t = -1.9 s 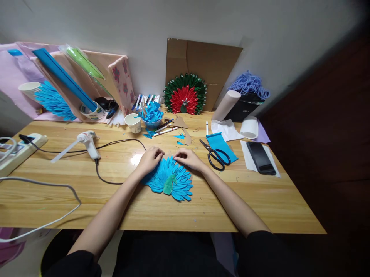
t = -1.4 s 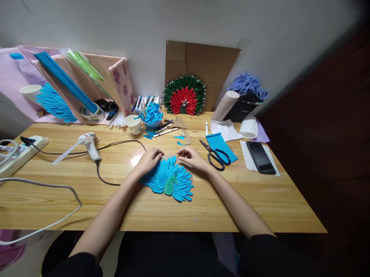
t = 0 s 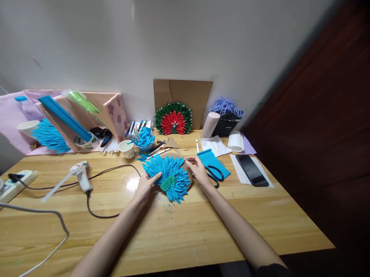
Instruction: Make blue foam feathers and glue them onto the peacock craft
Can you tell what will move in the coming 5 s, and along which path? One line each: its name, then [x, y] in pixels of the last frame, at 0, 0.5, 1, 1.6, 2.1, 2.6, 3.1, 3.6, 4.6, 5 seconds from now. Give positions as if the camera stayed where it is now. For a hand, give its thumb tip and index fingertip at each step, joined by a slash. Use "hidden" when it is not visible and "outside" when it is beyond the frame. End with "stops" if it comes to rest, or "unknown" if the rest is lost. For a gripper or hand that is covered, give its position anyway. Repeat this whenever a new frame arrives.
blue peacock craft on cardboard: [168, 176] [171, 180] [171, 181] [172, 182] [172, 183] [171, 183] [171, 183] [171, 184] [169, 182] [172, 184]
right hand: [187, 161]/[187, 160] [185, 164]/[186, 166] [184, 166]/[186, 167] [183, 167]/[185, 168] [183, 169]/[183, 164] [182, 170]/[182, 167] [181, 168]/[183, 171] [180, 171]/[179, 165] [182, 167]/[180, 167] [184, 168]/[180, 167]

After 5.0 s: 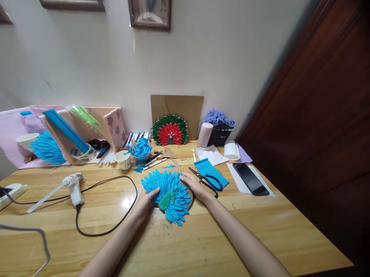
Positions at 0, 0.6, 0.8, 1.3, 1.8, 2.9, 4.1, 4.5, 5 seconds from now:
blue peacock craft on cardboard: [168, 195] [170, 196] [165, 186] [162, 189] [164, 192] stops
white hot glue gun: [73, 186] [73, 186] [73, 186] [73, 186] [73, 186] [77, 205] [78, 207] [79, 206] [86, 182]
small blue foam feather: hidden hidden hidden [140, 168] [119, 182] [47, 215] [50, 216] [49, 217] [52, 208]
left hand: [162, 186]/[163, 181] [154, 184]/[154, 188] [146, 182]/[147, 184] [141, 164]/[141, 166] [112, 184]/[114, 182] [40, 220]/[44, 217] [45, 221]/[48, 218] [44, 221]/[46, 218] [45, 219]/[44, 216]
right hand: [180, 175]/[176, 175] [184, 171]/[178, 172] [181, 173]/[179, 170] [180, 176]/[177, 173] [144, 183]/[141, 181] [77, 214]/[75, 216] [77, 216]/[78, 220] [77, 215]/[76, 218] [81, 192]/[85, 189]

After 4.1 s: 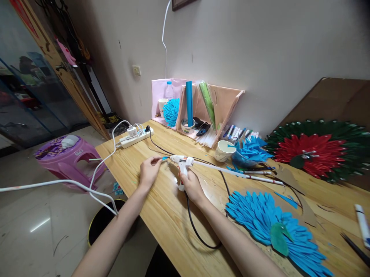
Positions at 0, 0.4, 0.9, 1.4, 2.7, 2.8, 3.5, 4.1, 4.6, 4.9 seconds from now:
blue peacock craft on cardboard: [273, 226] [273, 226] [273, 226] [273, 226] [258, 216] [247, 228] [252, 242] [250, 239] [256, 245] [255, 247]
white hot glue gun: [183, 166] [183, 165] [187, 148] [187, 145] stops
small blue foam feather: [164, 158] [164, 159] [168, 154] [273, 199] outside outside [330, 236] [315, 241] [308, 246] [300, 243]
left hand: [162, 159]/[162, 158] [162, 160]/[162, 158] [164, 159]/[163, 156] [264, 200]/[267, 200] [275, 196]/[264, 194] [275, 202]/[266, 201] [291, 237]/[289, 238] [286, 235]/[283, 237] [298, 243]/[293, 245] [299, 248]/[292, 248]
right hand: [181, 173]/[179, 175] [181, 172]/[178, 173] [184, 154]/[185, 153] [278, 210]/[272, 205] outside outside [346, 248]/[333, 242] [331, 248]/[322, 244] [317, 247]/[306, 241] [309, 245]/[300, 235]

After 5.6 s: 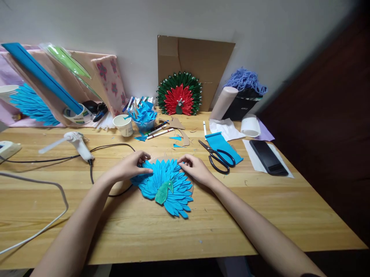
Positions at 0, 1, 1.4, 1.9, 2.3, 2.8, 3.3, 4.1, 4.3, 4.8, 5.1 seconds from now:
blue peacock craft on cardboard: [165, 185] [165, 186] [164, 187] [164, 187] [164, 187] [164, 187] [164, 187] [164, 186] [166, 188] [168, 190] [171, 172]
left hand: [152, 171]/[150, 159] [152, 173]/[151, 159] [152, 173]/[151, 159] [152, 173]/[151, 159] [152, 173]/[151, 159] [152, 173]/[151, 159] [152, 173]/[151, 159] [155, 167]/[153, 156] [160, 174]/[159, 158] [165, 215]/[185, 174] [171, 189]/[182, 160]
right hand: [180, 164]/[178, 164] [177, 167]/[176, 164] [179, 168]/[178, 170] [177, 167]/[175, 169] [178, 169]/[176, 170] [177, 169]/[175, 172] [175, 169]/[175, 171] [182, 162]/[181, 160] [182, 173]/[181, 162] [181, 162]/[183, 163] [183, 154]/[186, 156]

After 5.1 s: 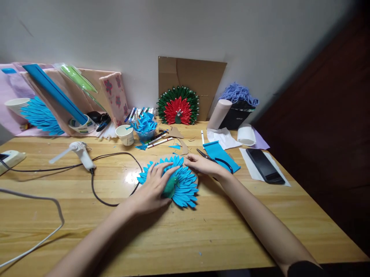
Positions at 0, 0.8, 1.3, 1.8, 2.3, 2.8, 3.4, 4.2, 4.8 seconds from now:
blue peacock craft on cardboard: [171, 181] [166, 163] [165, 164] [165, 164] [165, 166] [165, 165] [164, 165] [180, 157] [173, 177]
left hand: [171, 197]/[181, 168] [162, 164]/[161, 163] [159, 161]/[160, 162] [160, 162]/[161, 164] [160, 163]/[161, 166] [161, 164]/[161, 165] [161, 163]/[161, 165] [172, 176]/[175, 181] [143, 152]/[146, 151]
right hand: [182, 162]/[185, 164] [184, 150]/[182, 151] [185, 158]/[184, 158] [183, 159]/[181, 160] [182, 159]/[179, 161] [182, 160]/[181, 160] [184, 158]/[183, 159] [198, 142]/[195, 145] [187, 149]/[183, 146]

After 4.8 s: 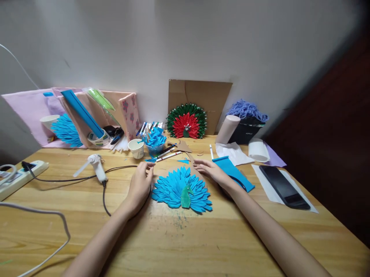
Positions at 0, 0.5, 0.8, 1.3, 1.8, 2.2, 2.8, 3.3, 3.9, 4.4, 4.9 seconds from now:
white hot glue gun: [97, 165] [97, 165] [97, 165] [97, 165] [100, 166] [93, 175] [92, 176] [90, 176] [92, 173] [84, 168] [78, 172]
small blue foam feather: hidden [152, 161] [164, 157] [96, 184] [74, 178] [75, 179] [75, 180] [76, 180] [73, 179] [70, 180] [88, 196]
left hand: [154, 167]/[156, 165] [152, 155]/[153, 157] [163, 157]/[162, 159] [91, 184]/[94, 183] [70, 179]/[74, 179] [70, 180]/[74, 179] [70, 181]/[75, 180] [70, 181]/[74, 180] [68, 180]/[72, 180] [65, 181]/[71, 181] [77, 200]/[82, 191]
right hand: [198, 164]/[193, 161] [196, 158]/[191, 157] [167, 156]/[167, 152] [116, 177]/[118, 171] [96, 174]/[99, 177] [91, 184]/[93, 187] [93, 184]/[97, 191] [93, 185]/[98, 192] [93, 181]/[96, 184] [89, 175]/[91, 173] [113, 197]/[113, 201]

